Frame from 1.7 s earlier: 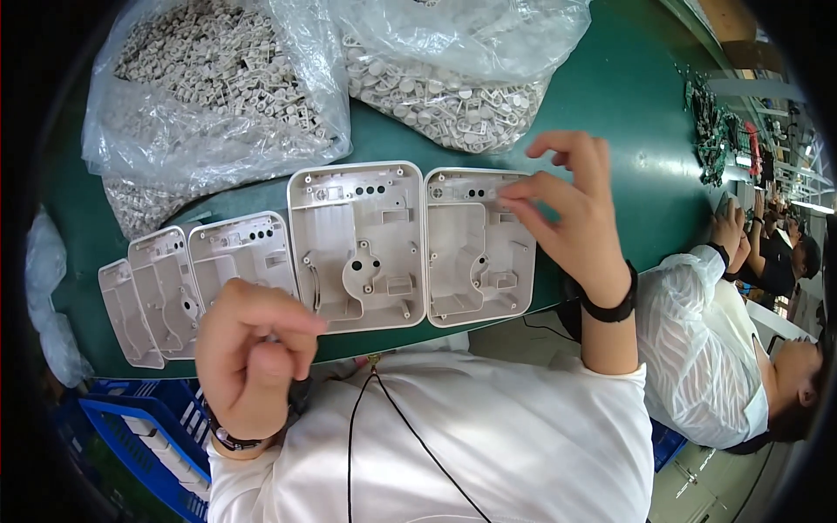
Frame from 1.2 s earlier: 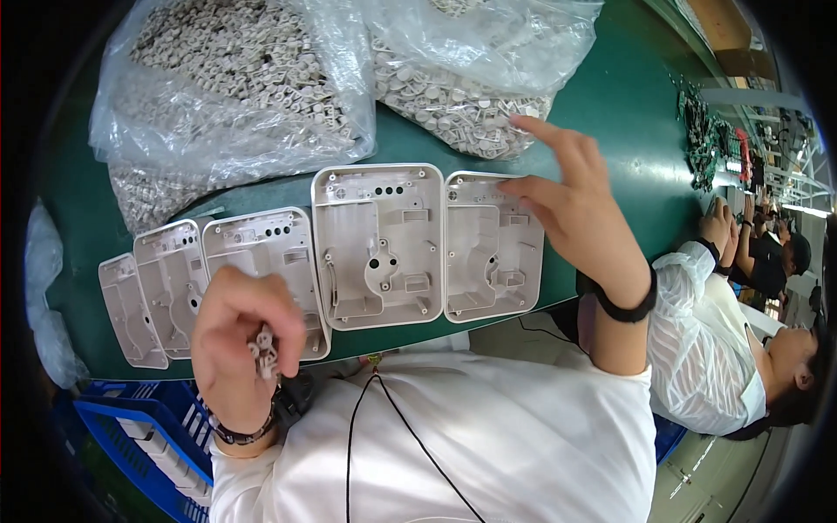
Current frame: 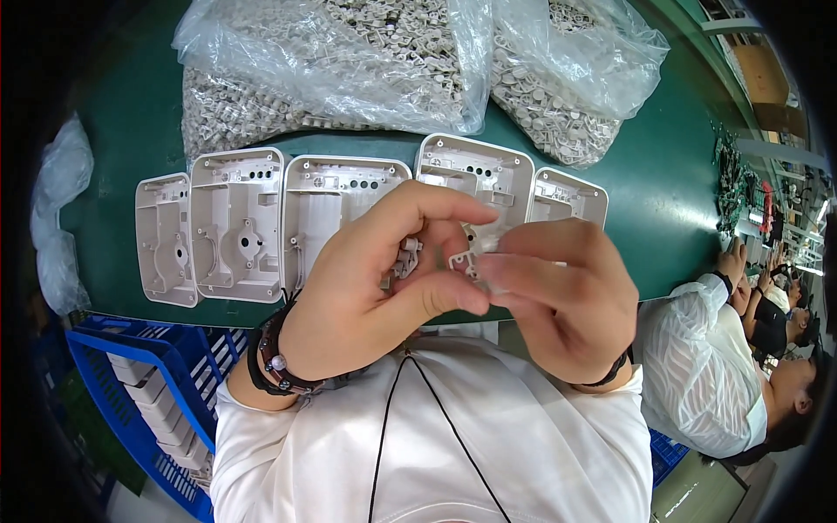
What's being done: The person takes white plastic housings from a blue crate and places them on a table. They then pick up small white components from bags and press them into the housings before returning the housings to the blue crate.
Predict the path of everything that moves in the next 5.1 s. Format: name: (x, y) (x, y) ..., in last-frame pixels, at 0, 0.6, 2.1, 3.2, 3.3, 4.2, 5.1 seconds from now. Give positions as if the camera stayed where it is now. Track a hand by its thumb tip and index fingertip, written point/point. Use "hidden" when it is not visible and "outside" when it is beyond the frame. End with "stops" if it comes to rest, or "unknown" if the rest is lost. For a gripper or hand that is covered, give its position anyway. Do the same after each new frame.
handful of small white components: (407, 258) hidden (247, 273) hidden hidden (181, 215) hidden
small white plastic component: (463, 264) (459, 291) hidden hidden hidden hidden hidden
left hand: (478, 295)/(463, 234) (454, 310)/(451, 288) (281, 304)/(242, 231) (143, 212)/(144, 132) (121, 197)/(118, 134) (184, 245)/(204, 153) (180, 260)/(126, 122)
right hand: (493, 284)/(492, 266) (472, 309)/(464, 296) (510, 185)/(501, 177) (332, 102)/(352, 57) (359, 127)/(361, 116) (305, 176)/(276, 167) (198, 233)/(173, 224)

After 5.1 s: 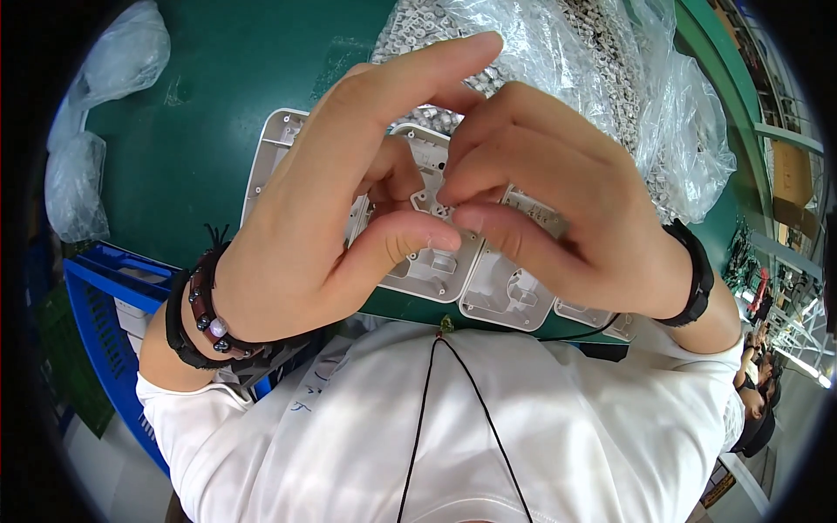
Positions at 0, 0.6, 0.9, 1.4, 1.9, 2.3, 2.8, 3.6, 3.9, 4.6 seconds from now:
small white plastic component: hidden hidden hidden hidden (597, 34) (477, 114) (384, 64) hidden hidden hidden
left hand: (453, 240)/(452, 30) (260, 87)/outside (229, 94)/(328, 9) (270, 45)/(340, 14) (309, 42)/(346, 26) (413, 141)/(424, 113) (378, 81)/(382, 93) unknown
right hand: (471, 216)/(465, 197) (477, 168)/(476, 157) (460, 166)/(464, 160) (586, 53)/(574, 33) (588, 46)/(584, 28) (519, 108)/(509, 68) (431, 70)/(429, 43) (359, 132)/(358, 122) (351, 129)/(348, 119) (632, 264)/(623, 187)

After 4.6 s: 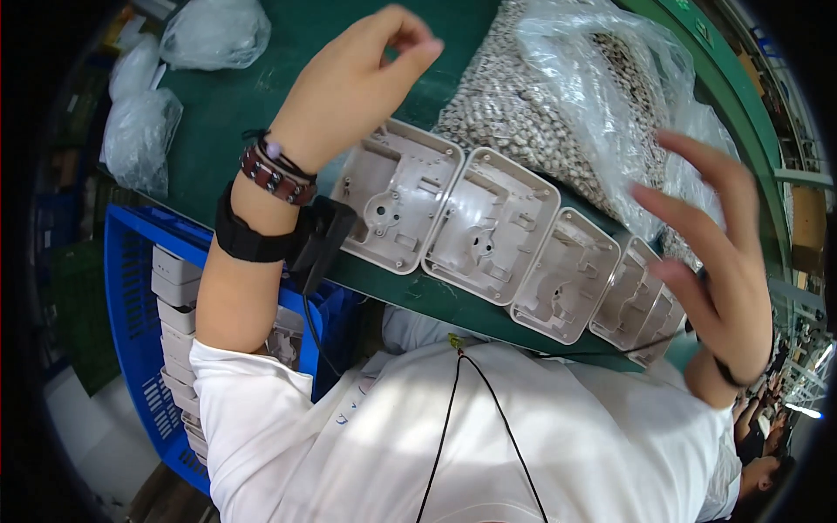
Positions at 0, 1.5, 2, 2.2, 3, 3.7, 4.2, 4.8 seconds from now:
white plastic housing: (394, 196) (527, 271) (538, 281) (534, 282) (519, 279) (520, 275) (513, 265) (507, 262)
white plastic housing: (565, 275) (565, 275) (672, 325) (710, 310) (743, 264) stops
white plastic housing: (628, 295) (628, 295) (717, 328) (737, 307) (759, 274) stops
white plastic housing: (659, 329) (659, 329) (659, 329) (659, 329) (734, 324) (766, 320) (747, 330) (736, 332)
left hand: (421, 47)/(411, 41) (512, 233)/(481, 209) (516, 246)/(493, 215) (511, 246)/(492, 213) (498, 239)/(481, 211) (501, 240)/(486, 218) (493, 227)/(482, 201) (489, 219)/(481, 194)
right hand: (655, 259)/(646, 200) (662, 333)/(697, 322) (652, 326)/(695, 312) (696, 307)/(724, 288) (734, 270)/(748, 269) (740, 285)/(743, 282) (712, 332)/(719, 323) (720, 319)/(720, 314)

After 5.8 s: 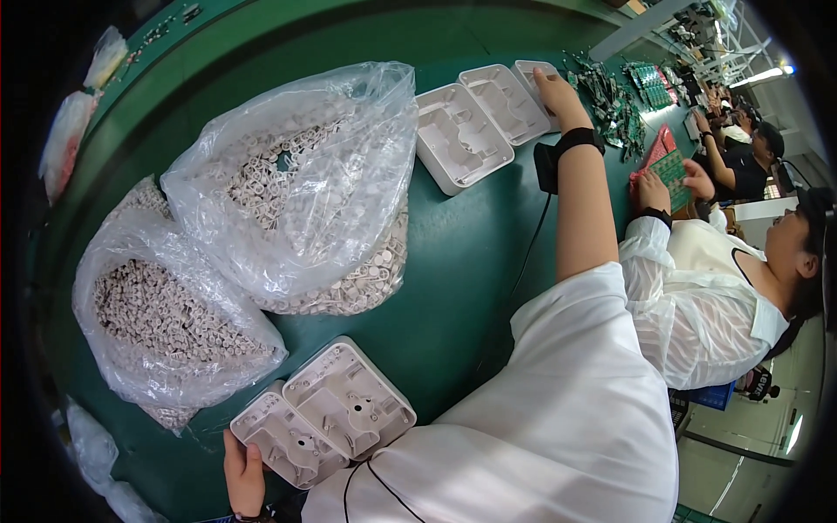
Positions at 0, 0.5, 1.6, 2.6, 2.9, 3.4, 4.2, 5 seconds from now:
white plastic housing: (288, 438) (390, 393) hidden hidden hidden hidden hidden hidden
white plastic housing: (349, 397) (454, 335) hidden hidden hidden hidden hidden hidden
white plastic housing: (539, 92) (568, 117) stops
white plastic housing: hidden hidden outside (215, 510) (217, 515) (218, 506) (227, 514) (228, 516)
white plastic housing: hidden hidden outside (200, 511) (205, 502) (207, 494) stops
left hand: (247, 439)/(235, 419) (360, 419)/(343, 385) outside (198, 508)/(192, 507) outside/(197, 522) outside outside outside
right hand: (532, 68)/(543, 78) (468, 379)/(465, 336) outside (196, 515)/(182, 500) (189, 504)/(196, 493) (188, 491)/(201, 481) (193, 492)/(201, 476) (200, 489)/(209, 489)

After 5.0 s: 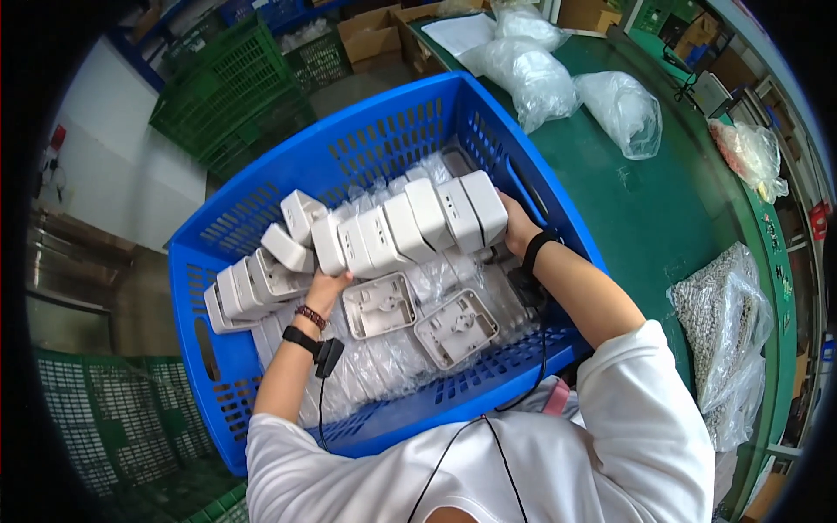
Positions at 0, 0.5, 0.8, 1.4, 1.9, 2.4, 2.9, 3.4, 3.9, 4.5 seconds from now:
white plastic housing: (328, 245) (313, 231) (245, 186) (669, 198) (692, 355) (661, 330) (642, 309) (654, 324) (636, 300) (672, 300)
white plastic housing: (354, 246) (341, 230) (283, 180) (709, 279) (692, 395) stops
white plastic housing: (379, 239) (366, 224) (320, 171) (721, 309) (688, 419) stops
white plastic housing: (408, 228) (396, 205) (364, 139) (735, 324) (681, 440) (694, 446) stops
white plastic housing: (429, 214) (423, 187) (424, 103) (760, 340) (689, 457) (703, 460) stops
white plastic housing: (459, 216) (461, 191) (493, 125) (762, 386) (689, 477) (697, 476) stops
white plastic housing: (485, 207) (495, 181) (560, 124) (763, 404) (676, 496) (699, 486) (655, 505) (671, 518) (674, 483) (701, 493)
left hand: (351, 270)/(344, 250) (339, 256)/(330, 235) (262, 218)/(257, 197) (629, 331)/(623, 215) (645, 409)/(657, 354) (631, 382)/(647, 337) (608, 319)/(637, 309) (637, 331)/(643, 320) (625, 291)/(640, 274) (691, 427)/(719, 379)
right hand: (491, 188)/(473, 192) (508, 157)/(484, 164) (583, 109)/(546, 97) (746, 398)/(746, 371) (671, 494)/(671, 477) (680, 495)/(701, 486) (633, 512)/(653, 513) (641, 497)/(661, 500) (639, 497)/(654, 490) (676, 482)/(707, 468)

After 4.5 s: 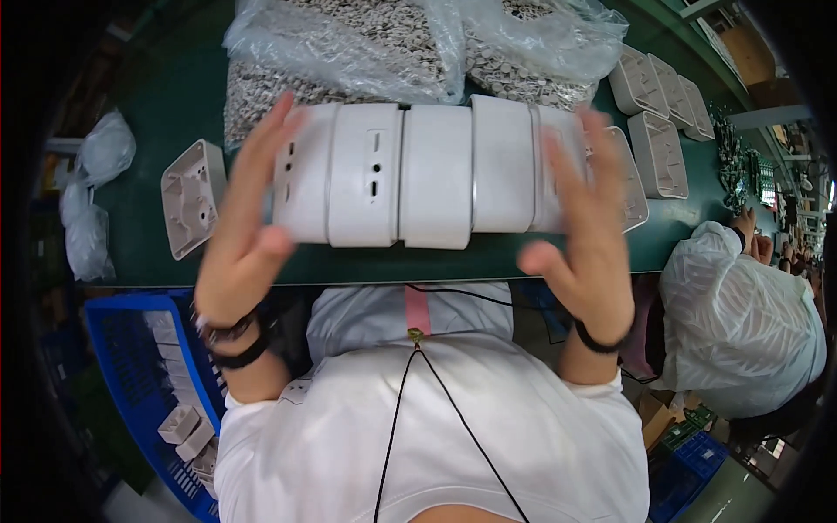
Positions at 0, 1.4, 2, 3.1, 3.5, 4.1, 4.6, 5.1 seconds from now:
white plastic housing: (302, 174) (196, 200) stops
white plastic housing: (365, 175) (368, 170) (330, 163) (306, 192) (262, 187) stops
white plastic housing: (437, 177) (437, 177) (424, 173) (432, 173) (434, 177) (372, 200) (360, 177) (340, 178)
white plastic housing: (502, 165) (502, 165) (502, 165) (502, 165) (510, 171) (510, 201) (461, 205) (449, 166)
white plastic housing: (558, 170) (551, 204) (561, 184) stops
left hand: (312, 231)/(286, 112) (415, 257)/(403, 149) (383, 240)/(345, 142) (303, 228)/(306, 161) (385, 221)/(386, 124) (370, 285)/(355, 253) (367, 249)/(355, 240) (259, 206)/(243, 173)
right hand: (519, 239)/(556, 141) (522, 137)/(514, 120) (413, 259)/(389, 176) (418, 263)/(422, 179) (475, 236)/(495, 163) (544, 224)/(534, 207) (449, 288)/(418, 264) (471, 251)/(439, 224)

